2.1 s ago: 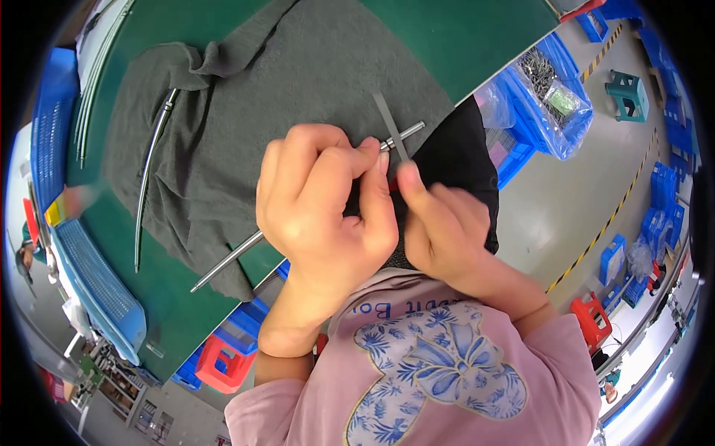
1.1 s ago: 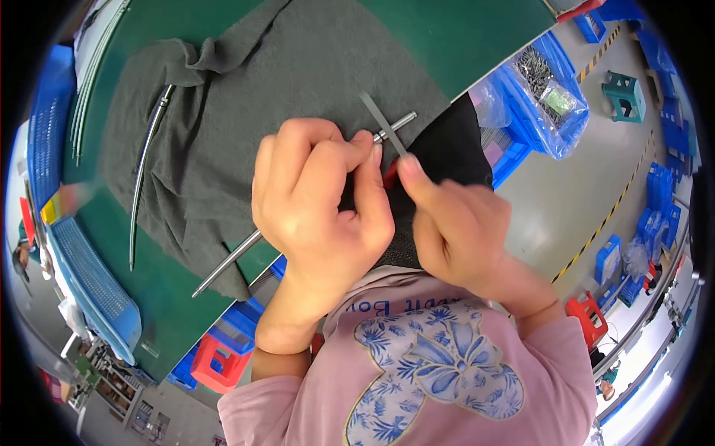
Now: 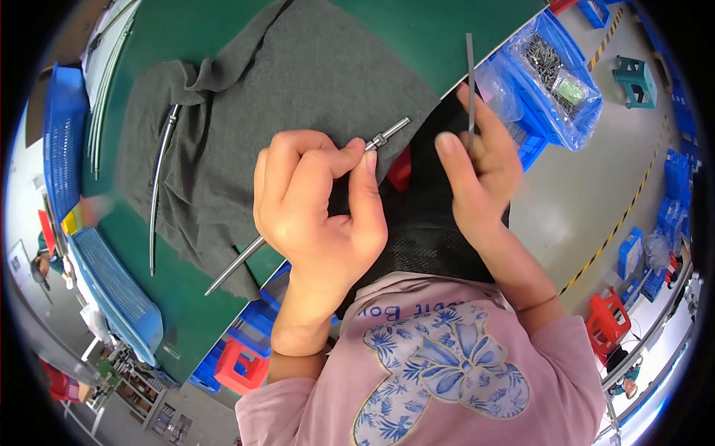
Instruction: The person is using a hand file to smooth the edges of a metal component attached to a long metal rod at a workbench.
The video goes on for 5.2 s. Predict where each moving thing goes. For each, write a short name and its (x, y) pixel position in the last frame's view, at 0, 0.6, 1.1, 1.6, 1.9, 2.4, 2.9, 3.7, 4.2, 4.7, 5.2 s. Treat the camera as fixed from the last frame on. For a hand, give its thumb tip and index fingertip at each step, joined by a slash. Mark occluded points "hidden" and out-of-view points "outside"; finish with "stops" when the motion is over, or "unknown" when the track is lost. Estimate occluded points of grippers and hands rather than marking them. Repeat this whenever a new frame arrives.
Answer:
flat metal hand file: (471, 98) (418, 95) (411, 143) (382, 129) (383, 133) (385, 143) (384, 146) (374, 138) (375, 141) (467, 152) (460, 100)
right hand: (437, 133)/(457, 87) (381, 137)/(401, 146) (437, 184)/(426, 186) (405, 171)/(406, 190) (406, 179)/(416, 197) (406, 181)/(414, 198) (403, 182)/(407, 204) (399, 178)/(399, 202) (393, 178)/(396, 194) (467, 187)/(451, 203) (422, 133)/(426, 115)

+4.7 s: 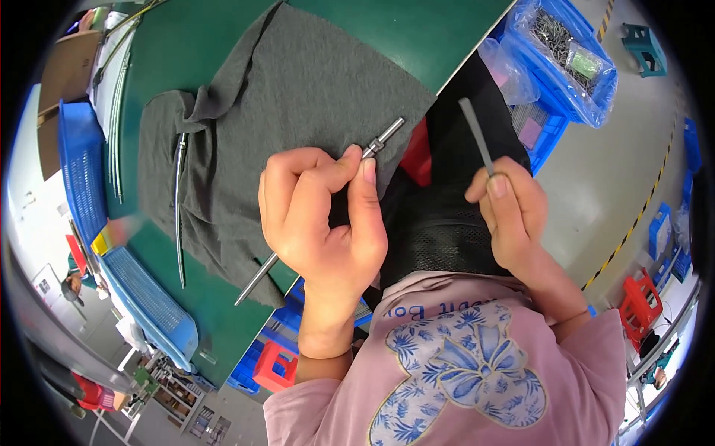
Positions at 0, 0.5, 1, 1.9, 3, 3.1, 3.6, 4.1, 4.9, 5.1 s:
flat metal hand file: (480, 143) (467, 89) (512, 84) (450, 101) (435, 109) (414, 146) (409, 150) (391, 133) (377, 127) (416, 160)
left hand: (363, 164)/(354, 164) (365, 162)/(353, 160) (372, 162)/(362, 160) (371, 164)/(365, 153) (364, 156)/(358, 149) (365, 158)/(360, 150) (373, 158)/(367, 151) (373, 162)/(369, 161) stops
right hand: (484, 180)/(469, 198) (433, 128)/(435, 108) (503, 141)/(489, 109) (477, 157)/(466, 120) (471, 171)/(449, 138) (464, 199)/(439, 165) (454, 202)/(423, 174) (445, 206)/(407, 166) (458, 205)/(410, 161) (469, 214)/(427, 173)

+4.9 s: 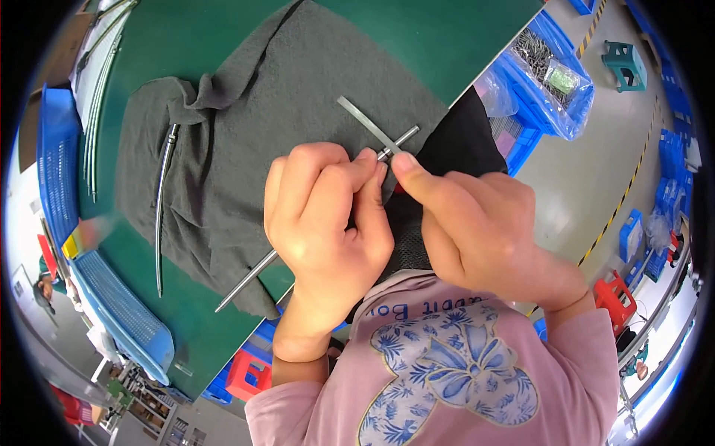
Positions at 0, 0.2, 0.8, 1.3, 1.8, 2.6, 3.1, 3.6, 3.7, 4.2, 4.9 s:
flat metal hand file: (378, 133) (414, 168) (386, 135) (407, 165) (400, 153) (381, 133) (421, 178) (417, 174) (399, 156) (403, 166) (372, 130)
right hand: (451, 212)/(413, 168) (461, 220)/(427, 180) (418, 201)/(394, 164) (446, 213)/(417, 177) (449, 216)/(414, 169) (433, 206)/(404, 162) (457, 232)/(438, 192) (452, 235)/(436, 200) (438, 218)/(420, 180) (431, 210)/(410, 178) (453, 213)/(406, 168)

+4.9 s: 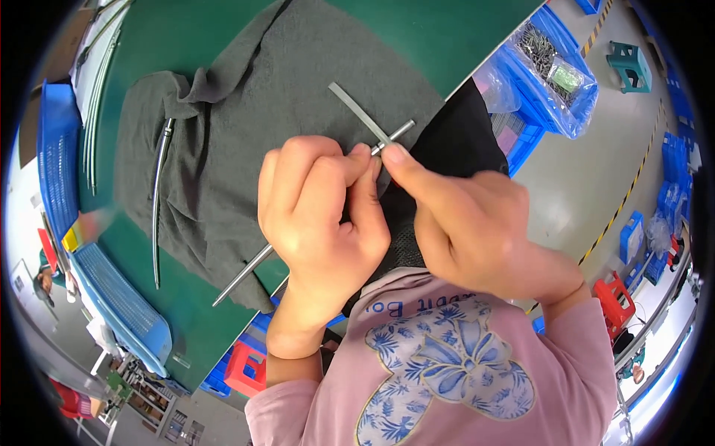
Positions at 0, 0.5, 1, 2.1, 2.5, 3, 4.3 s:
flat metal hand file: (370, 123) (389, 144) (407, 175) (449, 129) (463, 133) (482, 143) (427, 101)
long metal rod with collar fitting: (312, 211) (312, 211) (308, 209) (314, 210) (317, 207) hidden (293, 218)
left hand: (365, 161)/(364, 165) (364, 162)/(363, 171) (357, 161)/(352, 166) (367, 162)/(365, 162) (372, 155)/(371, 157) (171, 340)/(150, 314) (357, 185)/(358, 165)
right hand: (451, 208)/(403, 162) (455, 217)/(417, 184) (443, 216)/(423, 192) (374, 139)/(389, 133) (401, 122)/(428, 134) (459, 153)/(459, 140) (406, 145)/(416, 184)

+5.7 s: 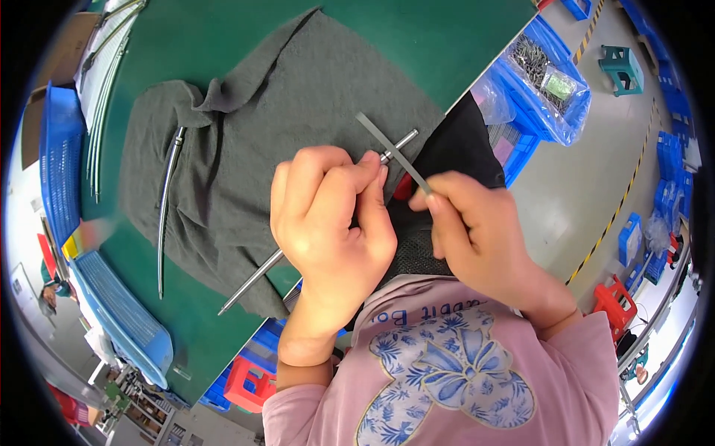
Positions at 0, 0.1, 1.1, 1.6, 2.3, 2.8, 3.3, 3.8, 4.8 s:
flat metal hand file: (399, 157) (385, 143) (400, 160) (405, 165) (374, 135) (372, 137) (389, 156) (404, 170) (381, 155)
right hand: (426, 198)/(420, 202) (421, 192)/(414, 195) (412, 199)/(418, 192) (418, 204)/(425, 200) (394, 189)/(397, 175) (395, 189)/(403, 179) (420, 199)/(425, 196) (438, 219)/(434, 209) (418, 201)/(412, 190)

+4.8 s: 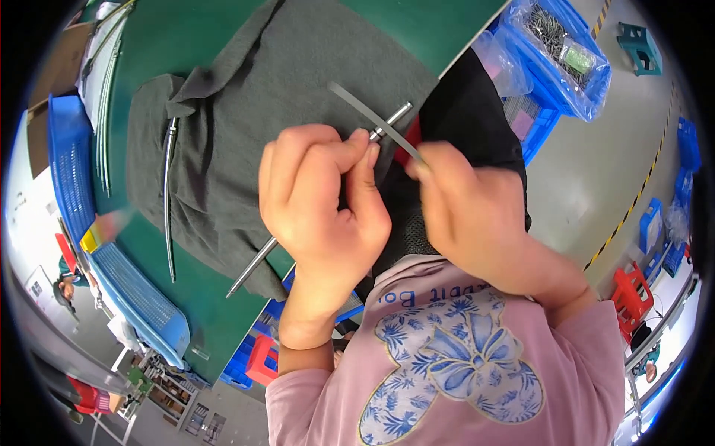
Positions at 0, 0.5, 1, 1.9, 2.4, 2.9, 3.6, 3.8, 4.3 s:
flat metal hand file: (384, 127) (368, 114) (468, 86) (499, 88) (441, 110) (391, 139) (388, 116) (393, 119) (409, 136)
left hand: (362, 148)/(359, 149) (361, 146)/(357, 151) (362, 146)/(359, 147) (368, 140)/(365, 143) (363, 147)/(361, 146) (371, 165)/(362, 158) (383, 148)/(378, 153) stops
right hand: (425, 174)/(418, 163) (412, 164)/(407, 153) (432, 121)/(429, 95) (499, 132)/(506, 107) (488, 158)/(473, 135) (455, 181)/(427, 155) (449, 192)/(413, 149) (449, 187)/(414, 145) (437, 175)/(412, 148)

